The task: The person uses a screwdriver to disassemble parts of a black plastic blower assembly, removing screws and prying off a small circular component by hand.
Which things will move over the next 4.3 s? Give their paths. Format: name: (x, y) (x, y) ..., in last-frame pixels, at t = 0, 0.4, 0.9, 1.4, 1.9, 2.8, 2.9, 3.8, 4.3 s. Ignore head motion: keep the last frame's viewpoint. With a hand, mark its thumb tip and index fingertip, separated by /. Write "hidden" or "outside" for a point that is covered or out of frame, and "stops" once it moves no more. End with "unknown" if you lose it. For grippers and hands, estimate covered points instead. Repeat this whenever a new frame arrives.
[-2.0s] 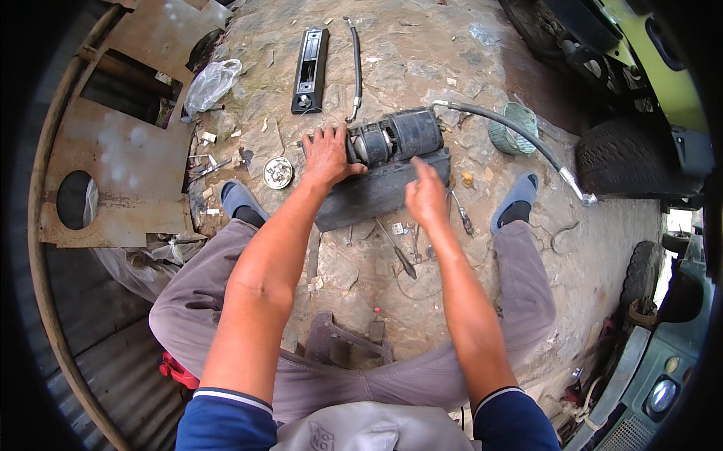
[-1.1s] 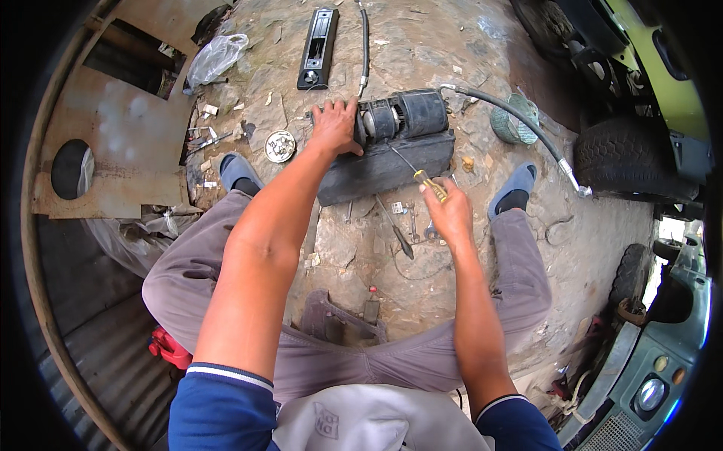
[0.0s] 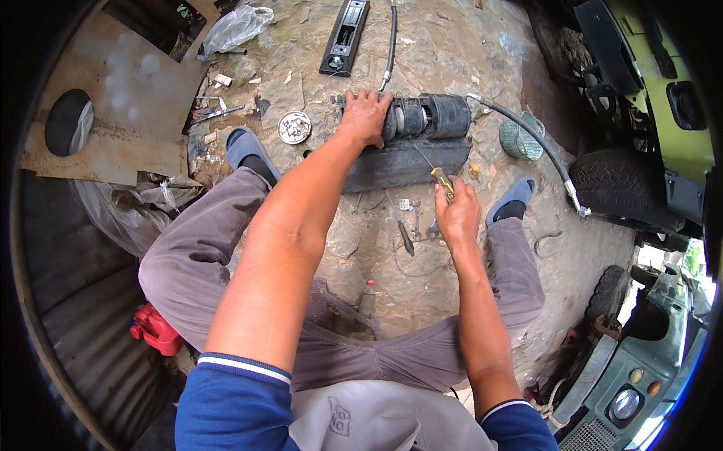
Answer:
right hand: (442, 185)/(452, 180) (446, 186)/(453, 188) (447, 178)/(432, 186) (444, 174)/(437, 181) (448, 174)/(449, 170) (443, 181)/(448, 186) (441, 189)/(453, 187) (448, 175)/(436, 182) (448, 173)/(444, 172)

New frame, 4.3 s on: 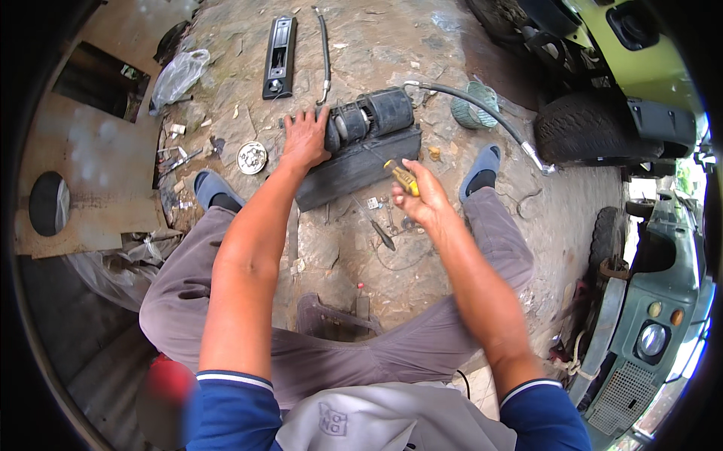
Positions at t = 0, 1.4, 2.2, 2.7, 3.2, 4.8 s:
right hand: (399, 163)/(398, 163) (389, 184)/(388, 177) (387, 170)/(383, 181) (389, 164)/(385, 174) (393, 169)/(386, 173) (394, 168)/(396, 159)

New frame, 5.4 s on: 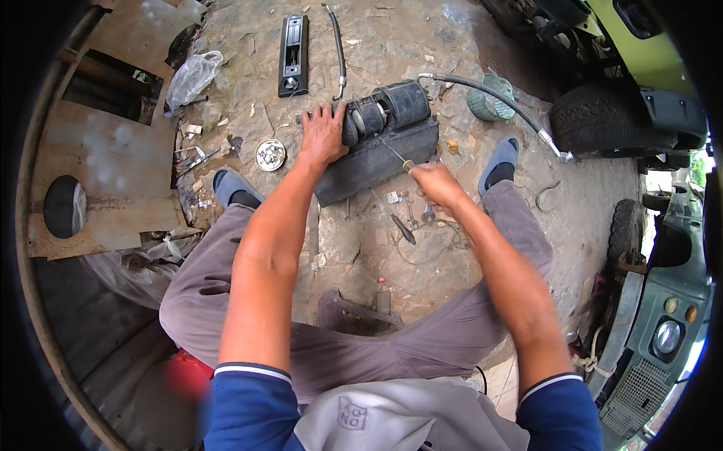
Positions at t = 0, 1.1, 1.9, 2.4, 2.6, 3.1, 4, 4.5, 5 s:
right hand: (413, 171)/(413, 173) (410, 178)/(418, 168) (419, 159)/(418, 165) (419, 174)/(427, 161) (407, 172)/(408, 178) (420, 166)/(420, 172) (417, 172)/(425, 162) (419, 183)/(428, 165) (416, 180)/(427, 182)

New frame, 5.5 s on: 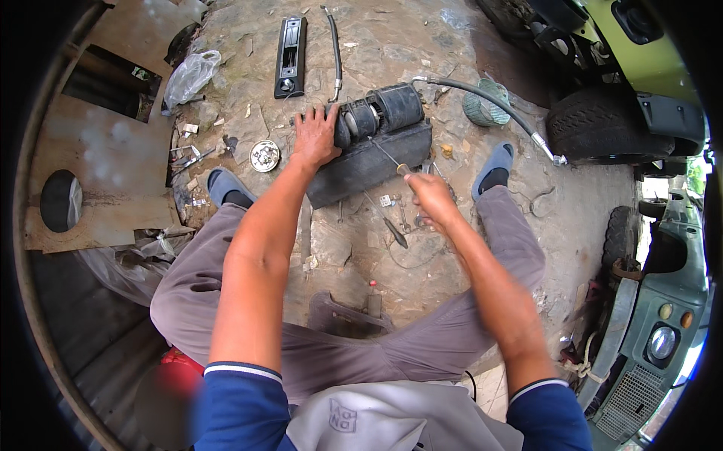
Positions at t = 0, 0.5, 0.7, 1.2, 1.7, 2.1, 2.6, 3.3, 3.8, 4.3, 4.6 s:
right hand: (406, 180)/(415, 167) (397, 187)/(394, 191) (415, 187)/(424, 172) (410, 187)/(420, 178) (405, 189)/(413, 183) (418, 175)/(405, 185) (423, 174)/(417, 176) (417, 177)/(408, 186) (438, 163)/(432, 178) (418, 180)/(429, 177) (417, 180)/(430, 173)

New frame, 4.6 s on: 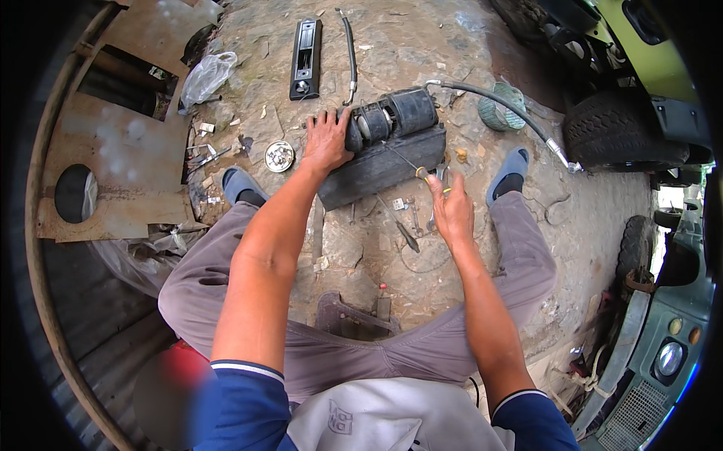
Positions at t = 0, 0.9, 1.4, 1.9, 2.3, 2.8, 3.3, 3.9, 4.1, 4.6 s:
yellow and black screwdriver: (423, 174) (424, 165) (426, 168) (433, 167) (432, 172) (436, 178) (417, 160) (397, 143) (397, 145) hidden
right hand: (428, 184)/(442, 177) (438, 168)/(451, 160) (435, 171)/(457, 158) (445, 171)/(454, 167) (444, 174)/(451, 175) (452, 141)/(446, 145) (386, 143)/(395, 145) stops

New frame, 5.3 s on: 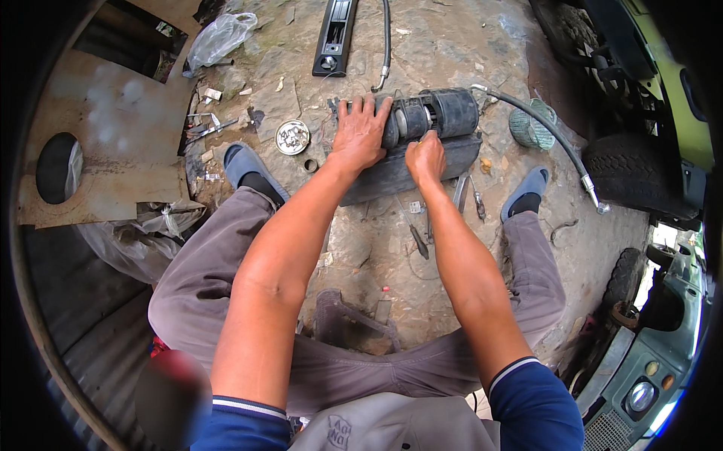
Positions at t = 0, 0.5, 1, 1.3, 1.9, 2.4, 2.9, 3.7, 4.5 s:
yellow and black screwdriver: hidden hidden hidden hidden (437, 153) (434, 150) (431, 146) (297, 146) hidden
left hand: (378, 150)/(387, 97) (377, 149)/(384, 99) (376, 150)/(384, 98) (376, 149)/(383, 98) (376, 151)/(384, 98) (377, 151)/(385, 98) (379, 151)/(387, 98) (382, 134)/(393, 99) (374, 156)/(373, 96)
right hand: (412, 140)/(421, 141) (413, 143)/(419, 144) (415, 144)/(422, 145) (412, 143)/(419, 142) (425, 150)/(429, 150) (411, 143)/(423, 140) (418, 141)/(427, 142) (288, 143)/(295, 143) (443, 176)/(442, 176)

